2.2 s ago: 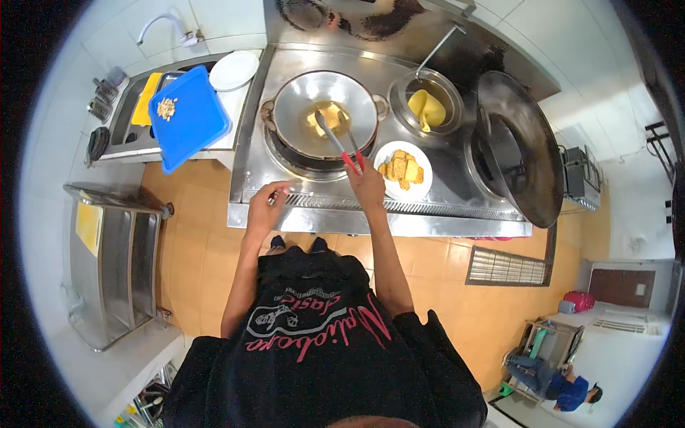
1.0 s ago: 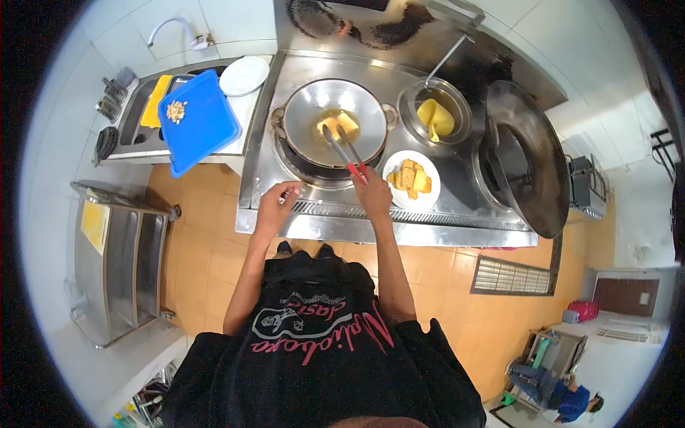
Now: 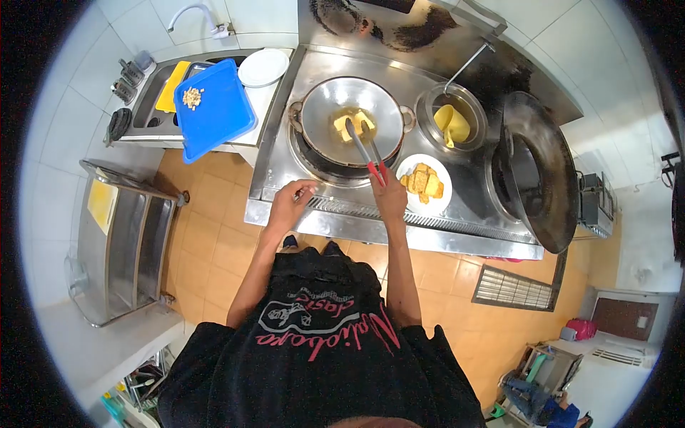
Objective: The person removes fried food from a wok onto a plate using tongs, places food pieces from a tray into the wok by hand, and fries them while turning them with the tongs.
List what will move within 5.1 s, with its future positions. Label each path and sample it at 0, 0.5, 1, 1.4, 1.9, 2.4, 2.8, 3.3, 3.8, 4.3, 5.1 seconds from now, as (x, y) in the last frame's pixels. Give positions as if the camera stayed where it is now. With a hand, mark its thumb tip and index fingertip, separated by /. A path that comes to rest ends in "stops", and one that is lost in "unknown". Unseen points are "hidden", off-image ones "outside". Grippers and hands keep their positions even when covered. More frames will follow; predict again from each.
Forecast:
red-handled metal tongs: (367, 153) (373, 156) (369, 161) (370, 160) (368, 159) (371, 140) (359, 145) (331, 155) (323, 169) (294, 207) (310, 209)
left hand: (312, 188)/(313, 180) (320, 193)/(321, 185) (320, 195)/(321, 187) (320, 196)/(322, 188) (321, 195)/(322, 187) (308, 190)/(310, 182) (295, 182)/(298, 175) (280, 183)/(284, 174) (273, 185)/(277, 177) (271, 188)/(275, 183) (308, 226)/(309, 220)
right hand: (370, 172)/(383, 167) (375, 178)/(390, 172) (371, 181)/(384, 173) (372, 180)/(383, 171) (371, 179)/(383, 170) (372, 157)/(386, 156) (361, 166)/(374, 161) (334, 183)/(347, 172) (331, 194)/(344, 183) (303, 228)/(318, 209) (316, 227)/(335, 208)

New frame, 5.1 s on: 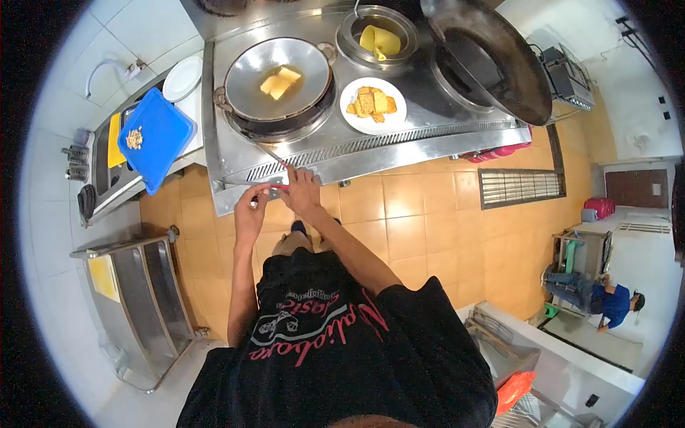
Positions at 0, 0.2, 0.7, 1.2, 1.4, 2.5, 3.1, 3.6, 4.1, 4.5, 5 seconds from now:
left hand: (267, 189)/(267, 183) (270, 183)/(271, 177) (261, 180)/(262, 174) (257, 180)/(258, 175) (265, 180)/(268, 173) (419, 218)/(418, 213) (470, 260)/(472, 256) (467, 334)/(468, 331) (466, 351)/(467, 347) (458, 395)/(458, 391) (448, 419)/(446, 418)
right hand: (281, 189)/(291, 163) (282, 184)/(293, 158) (288, 181)/(300, 153) (287, 179)/(300, 150) (292, 175)/(305, 151) (449, 222)/(455, 211) (487, 283)/(496, 278) (477, 358)/(483, 358) (465, 382)/(466, 381) (433, 424)/(434, 424) outside

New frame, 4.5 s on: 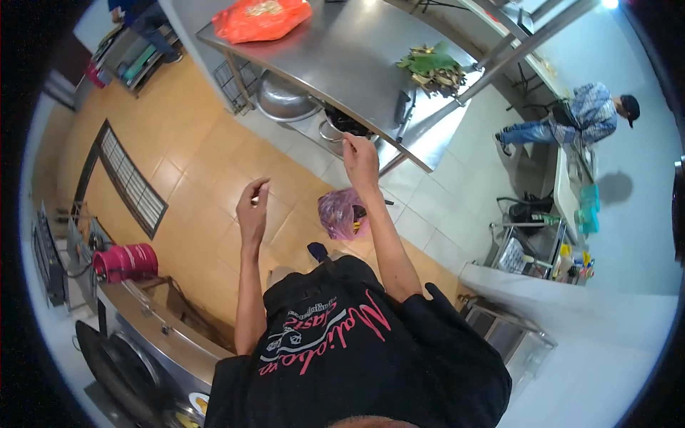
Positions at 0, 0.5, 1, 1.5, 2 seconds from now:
long-necked gas lighter: (408, 117) (408, 117) (412, 112) (375, 79) (160, 173)
left hand: (267, 182)/(267, 178) (321, 129)/(324, 126) (311, 129)/(314, 126) (279, 141)/(281, 138) (170, 243)/(169, 237)
right hand: (346, 141)/(346, 134) (383, 128)/(386, 125) (404, 130)/(415, 126) (376, 104)/(385, 96) (182, 180)/(187, 180)

